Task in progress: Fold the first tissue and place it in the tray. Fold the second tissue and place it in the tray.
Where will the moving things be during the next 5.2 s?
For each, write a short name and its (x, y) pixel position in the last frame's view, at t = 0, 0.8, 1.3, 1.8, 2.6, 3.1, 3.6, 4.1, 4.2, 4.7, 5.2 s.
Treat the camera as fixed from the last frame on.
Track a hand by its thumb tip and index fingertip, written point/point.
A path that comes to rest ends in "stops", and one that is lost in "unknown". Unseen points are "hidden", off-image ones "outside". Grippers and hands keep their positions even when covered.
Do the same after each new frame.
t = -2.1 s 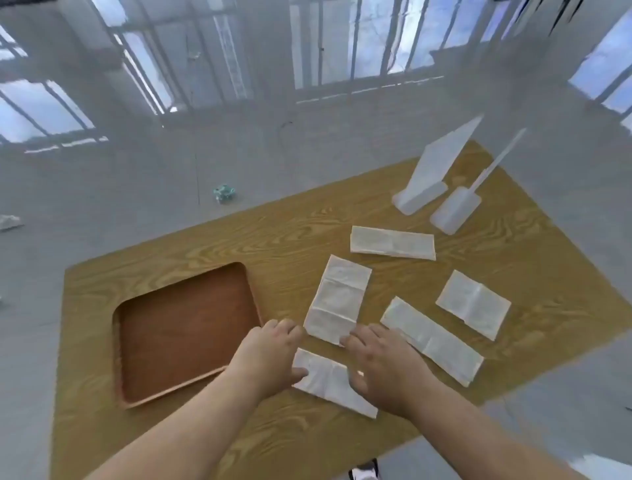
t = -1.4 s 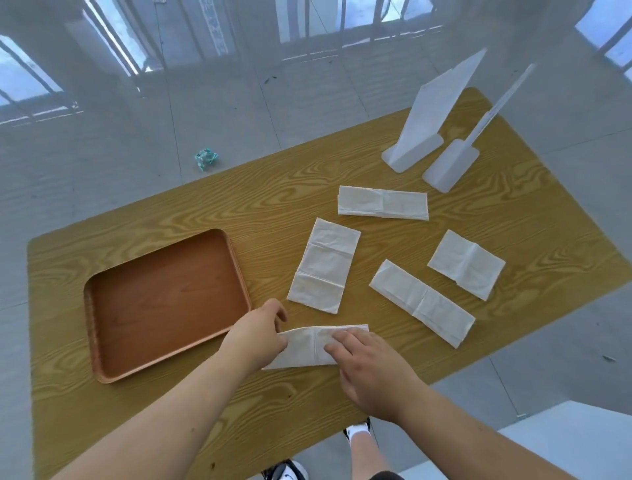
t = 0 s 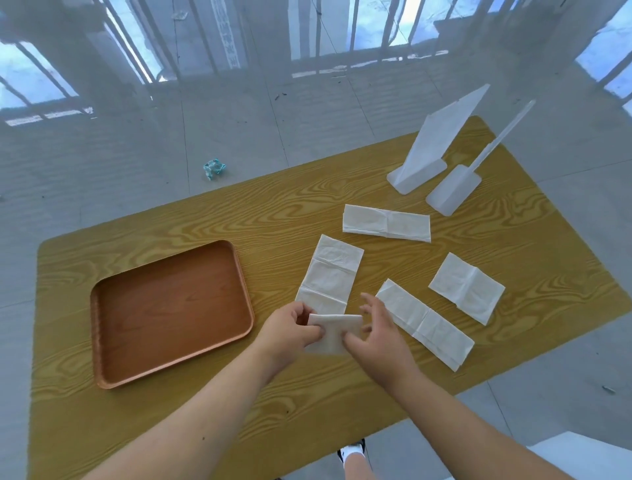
white paper tissue: (334, 333) (178, 312) stops
white paper tissue: (330, 276) (330, 276) (324, 287) (309, 325) (310, 323) (312, 313) (315, 306) (315, 308) (311, 306) (314, 307) (309, 318)
left hand: (321, 333)/(317, 327) (153, 305)/(136, 306) (281, 354)/(279, 326) (297, 362)/(287, 334) (304, 385)/(300, 355) (298, 320)/(292, 299) (302, 353)/(300, 324) (304, 309)/(297, 294) (304, 306)/(290, 281) (301, 309)/(296, 300) (300, 316)/(286, 301)
right hand: (345, 333)/(358, 299) (201, 299)/(214, 304) (321, 346)/(313, 322) (322, 360)/(318, 331) (323, 371)/(320, 368) (330, 321)/(330, 306) (323, 340)/(323, 340) (325, 322)/(332, 296) (332, 318)/(333, 291) (327, 344)/(317, 320) (324, 351)/(312, 327)

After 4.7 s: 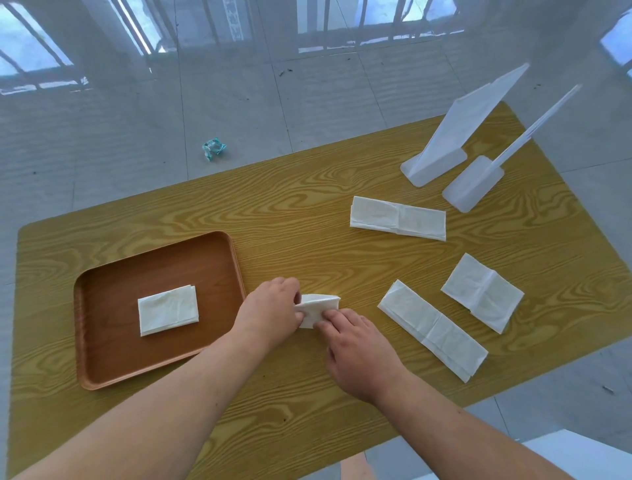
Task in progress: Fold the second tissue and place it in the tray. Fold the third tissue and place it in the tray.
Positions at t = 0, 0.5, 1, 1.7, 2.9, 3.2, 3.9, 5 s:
white paper tissue: (316, 309) (310, 321) (297, 316) (166, 313) (169, 305) stops
white paper tissue: (433, 330) (433, 330) (433, 330) (433, 330) (335, 313) (322, 314) (323, 321) (345, 312)
left hand: (302, 311)/(297, 301) (301, 319)/(285, 301) (283, 317)/(282, 308) (145, 312)/(138, 311) (294, 347)/(298, 314) (293, 342)/(288, 319) (293, 316)/(287, 300) (341, 316)/(333, 310)
right hand: (330, 351)/(320, 323) (326, 359)/(314, 331) (308, 312)/(323, 277) (181, 306)/(184, 312) (311, 348)/(302, 309) (341, 342)/(331, 312) (347, 352)/(333, 321) (365, 355)/(346, 317)

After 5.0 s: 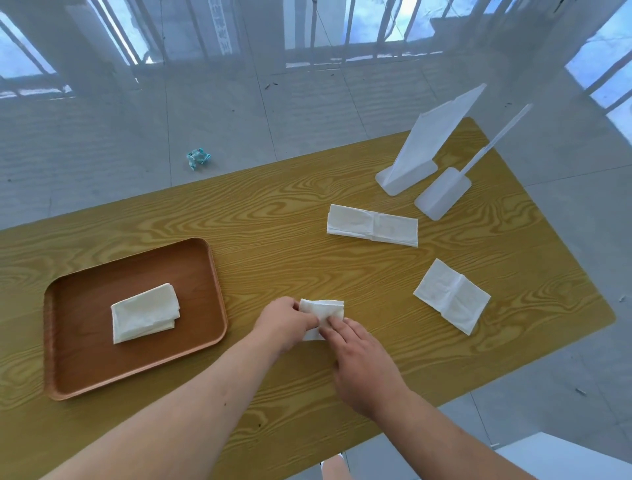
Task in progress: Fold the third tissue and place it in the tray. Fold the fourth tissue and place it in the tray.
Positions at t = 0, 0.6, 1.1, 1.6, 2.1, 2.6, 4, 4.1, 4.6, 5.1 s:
white paper tissue: (322, 317) (252, 305) (146, 312) (154, 310) (154, 310) (154, 310) (154, 310) (154, 310) (154, 310) hidden
white paper tissue: (373, 226) (373, 226) (373, 226) (373, 225) (340, 269) (303, 330) (317, 326) (310, 318) (179, 326) (153, 309)
left hand: (316, 320)/(309, 314) (235, 306)/(226, 300) (117, 311)/(108, 321) (245, 328)/(242, 287) (286, 314)/(268, 267) (271, 338)/(265, 332) (301, 328)/(296, 312) (293, 324)/(288, 302) (153, 319)/(157, 324) (163, 320)/(130, 284)
right hand: (339, 357)/(321, 320) (267, 309)/(262, 302) (159, 304)/(170, 311) (306, 260)/(324, 224) (312, 321)/(320, 280) (322, 358)/(308, 320) (325, 338)/(334, 304) (308, 324)/(330, 300) (191, 328)/(188, 330) (200, 311)/(215, 282)

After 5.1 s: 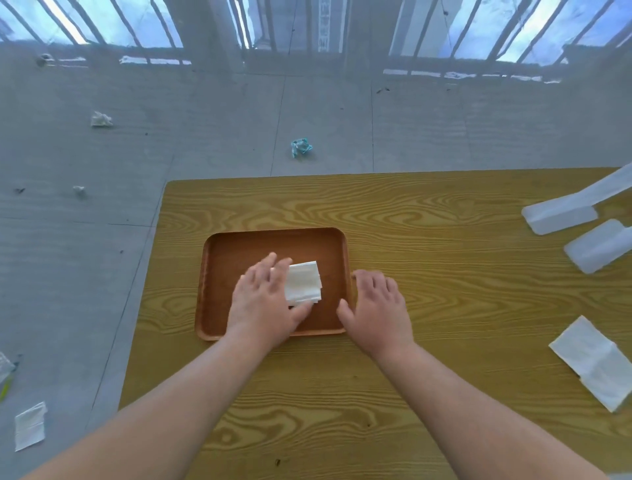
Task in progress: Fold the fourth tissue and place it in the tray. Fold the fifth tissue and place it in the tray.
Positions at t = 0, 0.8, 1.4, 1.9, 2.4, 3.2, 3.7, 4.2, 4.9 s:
white paper tissue: (595, 362) (540, 336) (422, 327) (415, 336) (417, 331) (435, 296) (385, 336) (379, 334) (386, 339)
left hand: (311, 299)/(285, 258) (444, 347)/(434, 299) (407, 351)/(398, 333) (404, 371)/(405, 343) (422, 350)/(413, 344) (431, 333)/(435, 321) (395, 369)/(378, 373) (386, 360)/(372, 337) (393, 376)/(387, 348)
right hand: (343, 300)/(355, 276) (494, 359)/(520, 327) (449, 370)/(435, 339) (440, 373)/(429, 346) (433, 374)/(430, 345) (468, 333)/(461, 316) (433, 366)/(435, 373) (408, 364)/(404, 345) (413, 378)/(409, 353)

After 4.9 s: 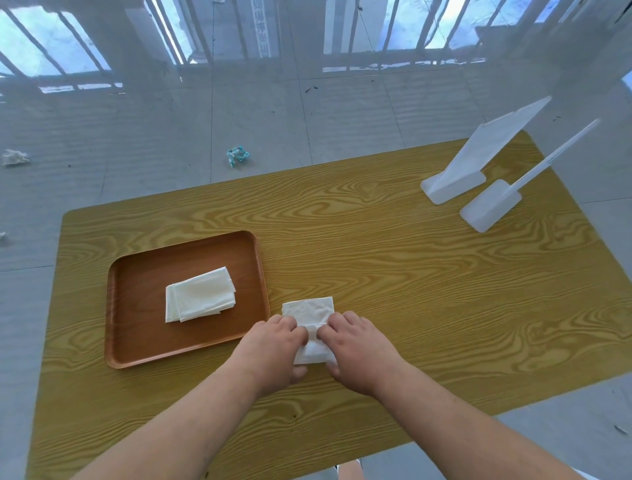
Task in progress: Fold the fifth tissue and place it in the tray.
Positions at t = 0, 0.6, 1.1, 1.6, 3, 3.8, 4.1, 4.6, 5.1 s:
white paper tissue: (310, 330) (310, 325) (316, 311) (320, 328) (324, 346) (326, 341) (324, 336) (319, 323) (323, 326)
left hand: (308, 363)/(304, 338) (302, 352)/(294, 348) (301, 321)/(292, 294) (319, 335)/(306, 311) (303, 375)/(302, 369) (314, 357)/(312, 334) (311, 358)/(309, 337) (313, 308)/(312, 307) (305, 321)/(313, 313)
right hand: (328, 361)/(324, 338) (331, 360)/(327, 344) (338, 326)/(337, 299) (323, 347)/(334, 341) (326, 328)/(333, 302) (328, 370)/(333, 350) (332, 355)/(335, 355) (338, 322)/(336, 321) (341, 327)/(331, 317)

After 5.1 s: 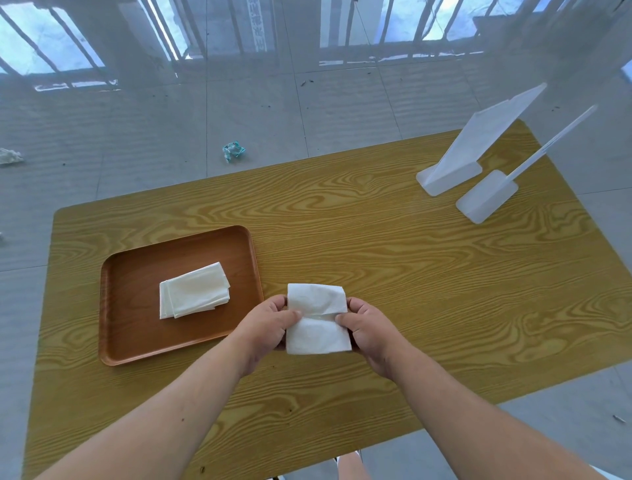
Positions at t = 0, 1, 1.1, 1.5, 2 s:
white paper tissue: (318, 319) (312, 330) (313, 329) (316, 328) (209, 300)
left hand: (299, 314)/(308, 307) (307, 327)/(295, 294) (308, 327)/(296, 302) (305, 323)/(304, 316) (186, 292)/(181, 294)
right hand: (336, 320)/(325, 310) (334, 351)/(318, 331) (334, 353)/(318, 333) (324, 326)/(321, 286) (230, 300)/(227, 292)

